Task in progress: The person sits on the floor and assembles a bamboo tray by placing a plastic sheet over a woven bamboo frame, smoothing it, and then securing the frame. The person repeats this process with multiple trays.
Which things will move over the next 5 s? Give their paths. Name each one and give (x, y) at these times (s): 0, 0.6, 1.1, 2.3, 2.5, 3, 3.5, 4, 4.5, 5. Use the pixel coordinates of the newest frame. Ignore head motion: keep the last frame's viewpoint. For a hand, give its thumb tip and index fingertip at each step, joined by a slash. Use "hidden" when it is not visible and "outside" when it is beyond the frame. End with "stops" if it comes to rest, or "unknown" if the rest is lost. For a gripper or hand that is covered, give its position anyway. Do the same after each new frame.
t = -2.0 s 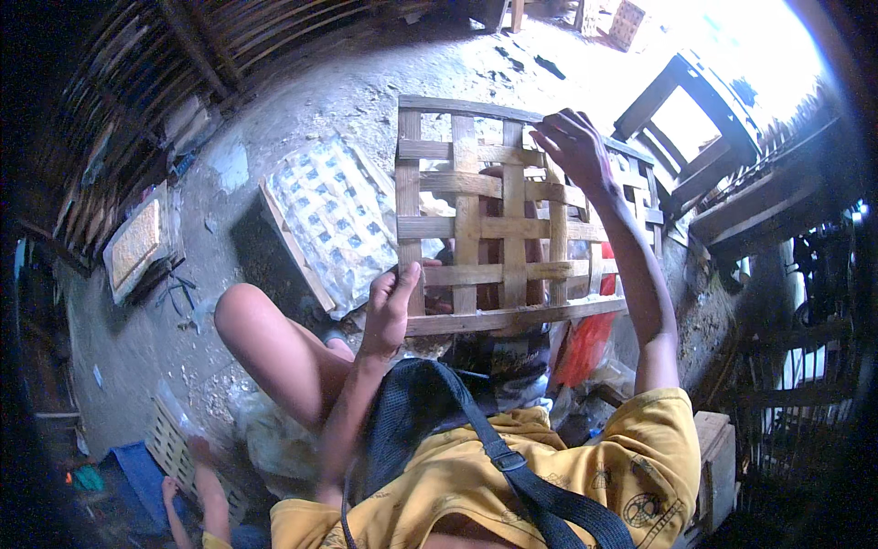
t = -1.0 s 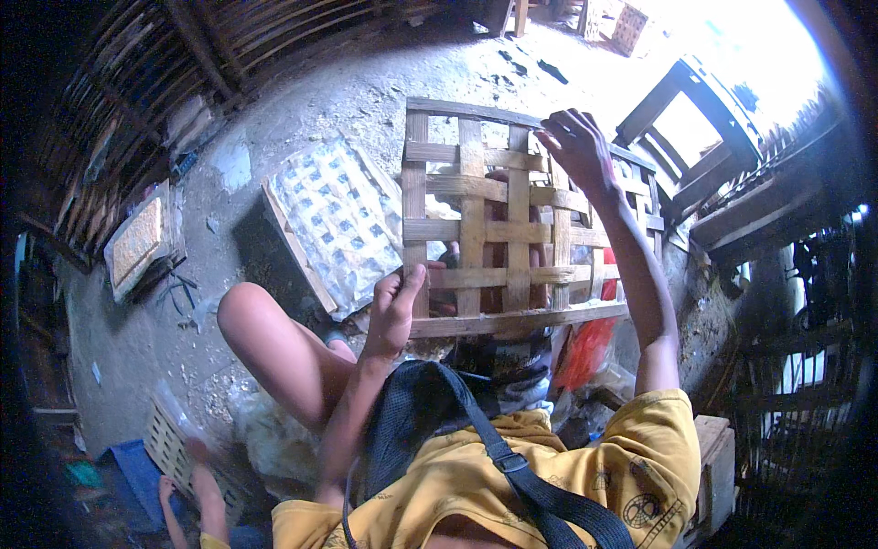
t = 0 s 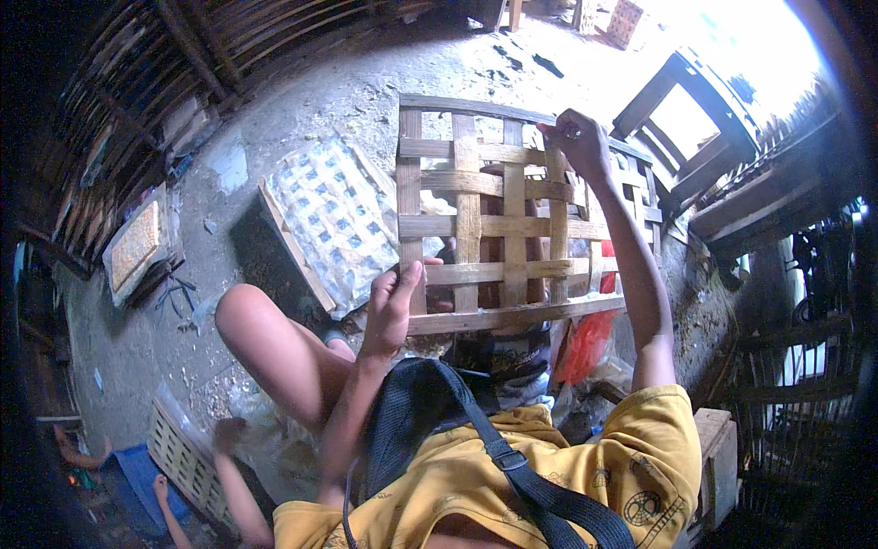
right hand: (540, 129)/(561, 134) (569, 138)/(571, 128) (573, 135)/(571, 125) (574, 139)/(576, 124) (569, 141)/(564, 128) (579, 141)/(582, 132) (595, 150)/(596, 143) (571, 142)/(578, 140) (600, 144)/(602, 143) (573, 128)/(576, 146)

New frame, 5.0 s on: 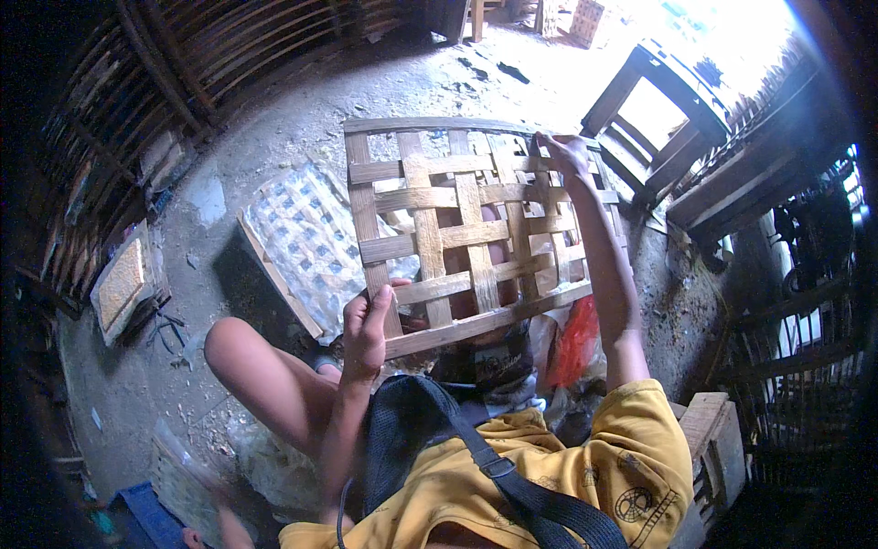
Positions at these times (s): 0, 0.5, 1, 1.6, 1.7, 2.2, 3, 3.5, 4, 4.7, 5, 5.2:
right hand: (530, 134)/(536, 151) (547, 146)/(550, 141) (543, 154)/(538, 146) (545, 149)/(548, 142) (541, 153)/(543, 146) (555, 152)/(551, 144) (559, 155)/(553, 147) (549, 151)/(545, 137) (569, 145)/(563, 135) (398, 145)/(387, 118) (402, 134)/(389, 123) (397, 138)/(385, 126)

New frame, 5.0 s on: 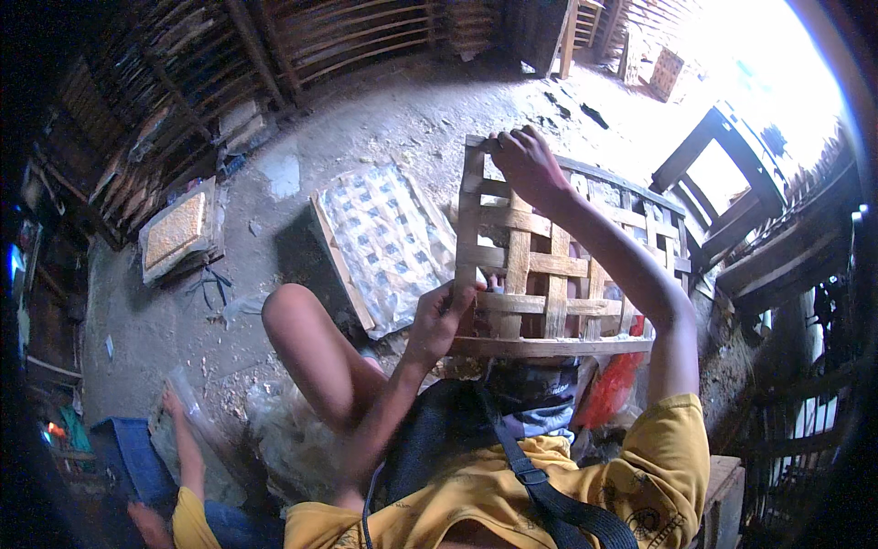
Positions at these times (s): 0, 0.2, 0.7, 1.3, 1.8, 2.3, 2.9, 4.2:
woven bamboo tray: (564, 255) (548, 256) (550, 257) (553, 253) (551, 253) (544, 258) (473, 216) (358, 260)
left hand: (467, 289)/(478, 290) (459, 293)/(473, 292) (460, 293)/(475, 293) (463, 288)/(473, 291) (463, 287)/(473, 286) (438, 277)/(454, 276) (355, 270)/(377, 241) (305, 277)/(313, 288)
right hand: (494, 159)/(485, 146) (490, 162)/(482, 148) (486, 169)/(502, 147) (499, 158)/(501, 158) (530, 164)/(540, 162) (526, 353)/(547, 300) (524, 258)/(519, 229) (425, 249)/(439, 256)

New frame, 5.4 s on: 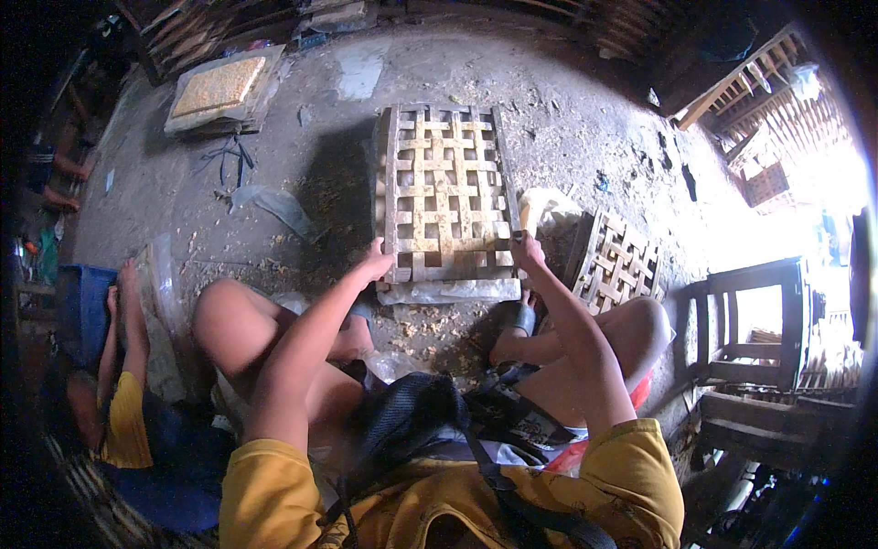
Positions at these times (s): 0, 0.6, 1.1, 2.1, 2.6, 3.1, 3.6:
woven bamboo tray: (446, 192) (440, 197) (447, 194) (466, 222) stops
translucent plastic sheet: hidden hidden hidden (676, 372) (579, 378) (587, 409) (630, 435)
left hand: (393, 255)/(380, 237) (386, 268)/(373, 255) (398, 269)/(384, 256) (395, 286)/(396, 246) (386, 280)/(391, 243) (424, 257)/(428, 220) (510, 206)/(508, 171)
right hand: (505, 239)/(517, 235) (496, 252)/(502, 242) (505, 247)/(518, 239) (677, 193)/(732, 185) (561, 399)/(560, 403) (640, 421)/(632, 420) (743, 448)/(743, 438)

